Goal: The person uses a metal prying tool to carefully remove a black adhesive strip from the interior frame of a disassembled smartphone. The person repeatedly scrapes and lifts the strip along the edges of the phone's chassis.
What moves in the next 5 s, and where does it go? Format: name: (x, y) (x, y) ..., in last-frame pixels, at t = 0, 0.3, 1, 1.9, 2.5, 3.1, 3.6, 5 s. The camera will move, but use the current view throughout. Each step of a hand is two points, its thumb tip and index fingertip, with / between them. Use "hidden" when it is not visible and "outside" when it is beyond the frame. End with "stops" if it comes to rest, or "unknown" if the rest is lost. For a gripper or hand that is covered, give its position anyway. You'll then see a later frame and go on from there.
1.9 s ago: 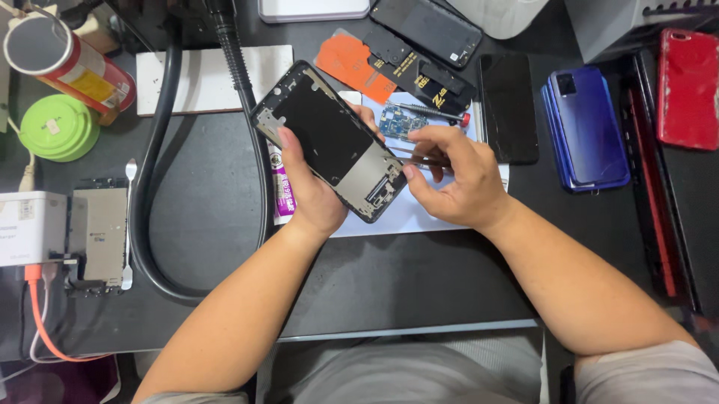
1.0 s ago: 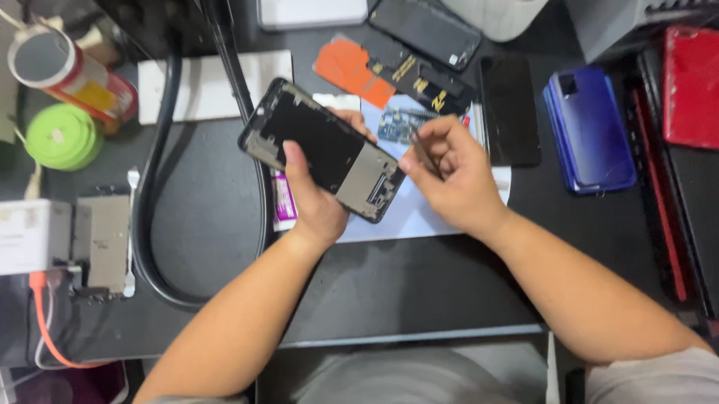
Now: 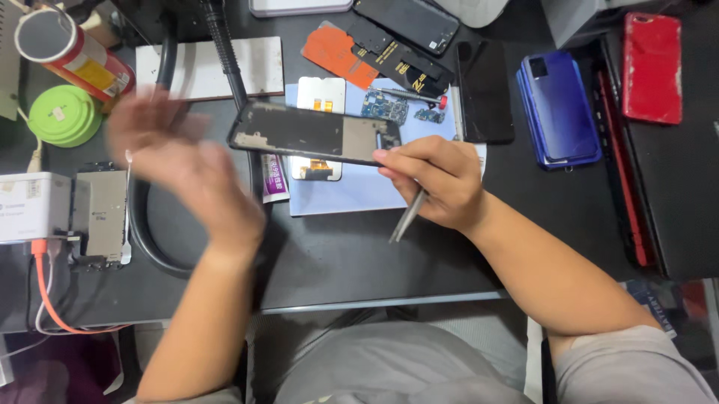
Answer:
black smartphone chassis frame: (315, 135) (330, 172) (338, 193) (340, 199) stops
metal tweezers: (418, 202) (421, 213) (442, 156) (458, 154) (461, 163) (465, 165) (462, 169) (456, 156)
left hand: (230, 130)/(168, 81) (349, 198)/(366, 165) (352, 213)/(368, 182) stops
right hand: (382, 165)/(380, 154) (386, 193)/(383, 176) (426, 173)/(400, 162) (413, 170)/(418, 159) (433, 176)/(408, 171) (434, 185)/(408, 168) (430, 187)/(409, 170) (425, 174)/(401, 168)

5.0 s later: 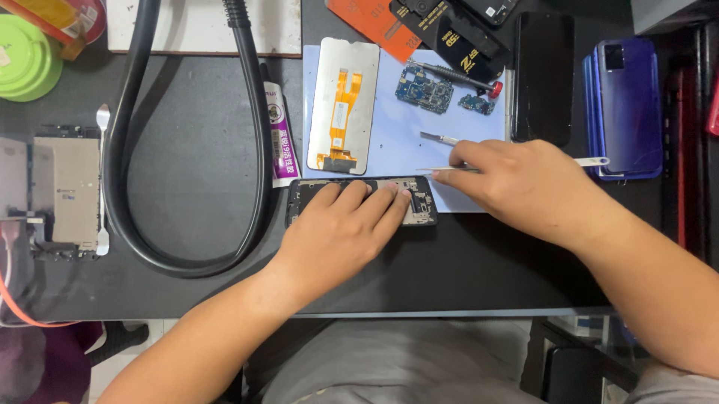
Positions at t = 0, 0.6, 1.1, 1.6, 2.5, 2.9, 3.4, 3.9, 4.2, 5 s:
metal tweezers: (511, 166) (508, 162) (496, 164) (494, 163) (497, 161) (455, 146) (448, 147) (451, 145) (448, 148) (494, 170)
right hand: (467, 182)/(440, 171) (460, 180)/(439, 170) (459, 181)/(432, 170) (452, 182)/(432, 171) (441, 179)/(434, 173) (415, 175)/(422, 122) (404, 175)/(426, 144) (416, 175)/(437, 146) (409, 160)/(424, 140) (448, 187)/(435, 178)

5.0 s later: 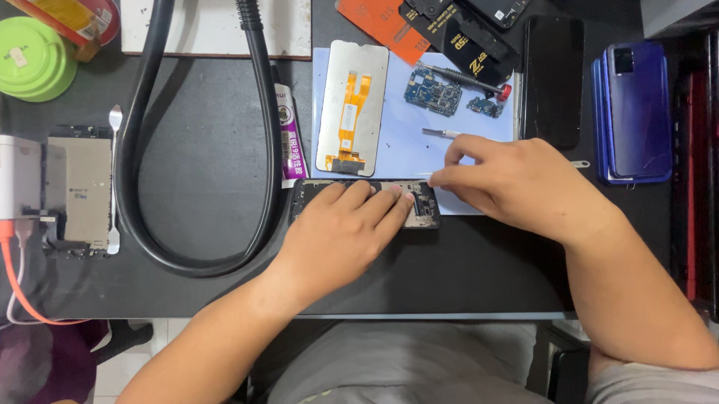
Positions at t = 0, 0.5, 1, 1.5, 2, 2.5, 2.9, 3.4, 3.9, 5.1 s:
metal tweezers: (500, 171) (493, 159) (444, 172) (476, 170) (511, 168) (518, 178) (517, 174) (513, 170) (505, 172) (492, 174)
right hand: (454, 187)/(441, 179) (448, 182)/(433, 176) (414, 183)/(405, 161) (423, 173)/(422, 157) (461, 187)/(454, 175) (459, 188)/(461, 179) (455, 185)/(463, 181) (457, 187)/(454, 179) (449, 187)/(446, 183) (440, 191)/(441, 183)

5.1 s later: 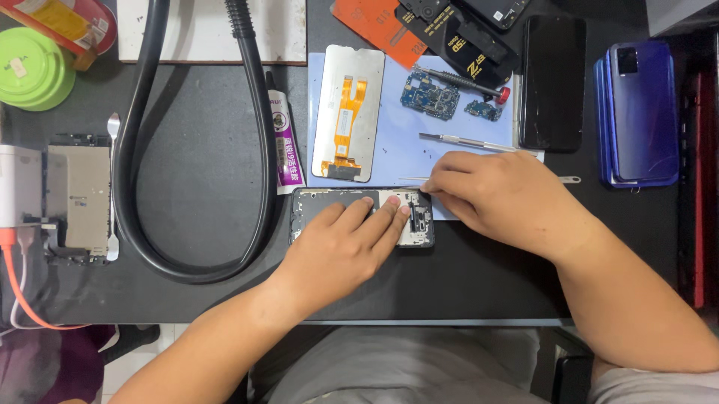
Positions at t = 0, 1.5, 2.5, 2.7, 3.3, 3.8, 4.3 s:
metal tweezers: (490, 181) (441, 167) (438, 174) (438, 176) (443, 155) (429, 160) (450, 160)
left hand: (374, 241)/(398, 204) (374, 242)/(397, 205) (374, 244)/(398, 205) (373, 244)/(399, 206) (374, 243)/(400, 204) (372, 241)/(399, 205) (383, 249)/(414, 226)
right hand: (437, 197)/(438, 189) (394, 189)/(405, 156) (394, 188)/(422, 178) (399, 188)/(420, 175) (419, 191)/(415, 176) (402, 186)/(409, 176) (446, 191)/(429, 165)

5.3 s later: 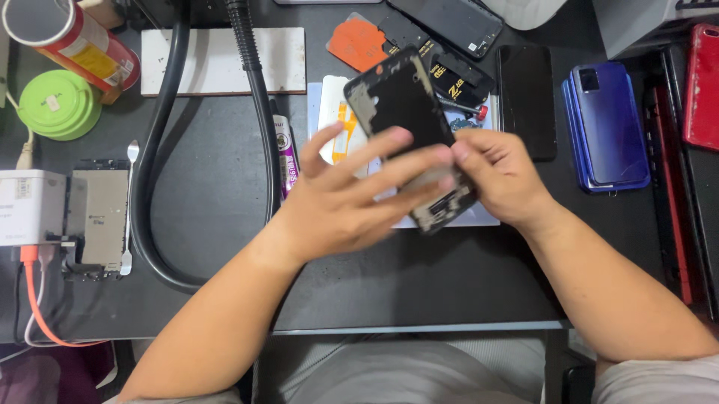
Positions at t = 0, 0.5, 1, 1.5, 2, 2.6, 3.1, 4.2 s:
black smartphone chassis frame: (410, 140) (362, 180) (345, 182) (351, 190) (381, 213) (389, 222) (392, 227) (389, 231)
silver-handled blade prying tool: (465, 146) (465, 146) (453, 153) (488, 124) (536, 100) (484, 165) (478, 177) (470, 189)
left hand: (415, 209)/(439, 179) (274, 128)/(380, 121) (274, 115)/(384, 122) (295, 116)/(397, 134) (339, 134)/(427, 165) (359, 151)/(434, 183) (364, 155)/(437, 187) (377, 157)/(437, 201)
right hand: (457, 147)/(456, 171) (414, 182)/(397, 188) (448, 160)/(452, 153) (477, 118)/(462, 112) (518, 108)/(499, 101) (438, 169)/(452, 159) (440, 169)/(455, 161) (431, 186)/(446, 175)

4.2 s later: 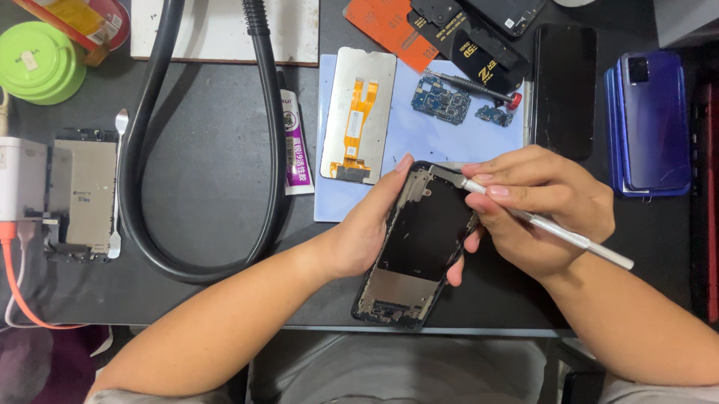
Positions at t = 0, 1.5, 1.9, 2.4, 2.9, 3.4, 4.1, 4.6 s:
black smartphone chassis frame: (415, 246) (416, 247) (416, 250) (416, 253) (416, 251) (420, 254) (425, 257) (415, 255)
silver-handled blade prying tool: (531, 218) (528, 230) (529, 233) (528, 238) (525, 232) (531, 232) (577, 178) (509, 202)
left hand: (404, 153)/(473, 213) (405, 158)/(477, 214) (407, 164)/(473, 223) (409, 167)/(477, 227) (411, 166)/(470, 229) (415, 168)/(474, 234) (426, 167)/(488, 232) (428, 168)/(470, 226)
right hand: (471, 198)/(493, 189) (474, 205)/(494, 194) (472, 206)/(495, 197) (474, 211)/(495, 203) (462, 208)/(487, 197) (471, 211)/(492, 200) (531, 183)/(551, 163) (445, 183)/(490, 202)

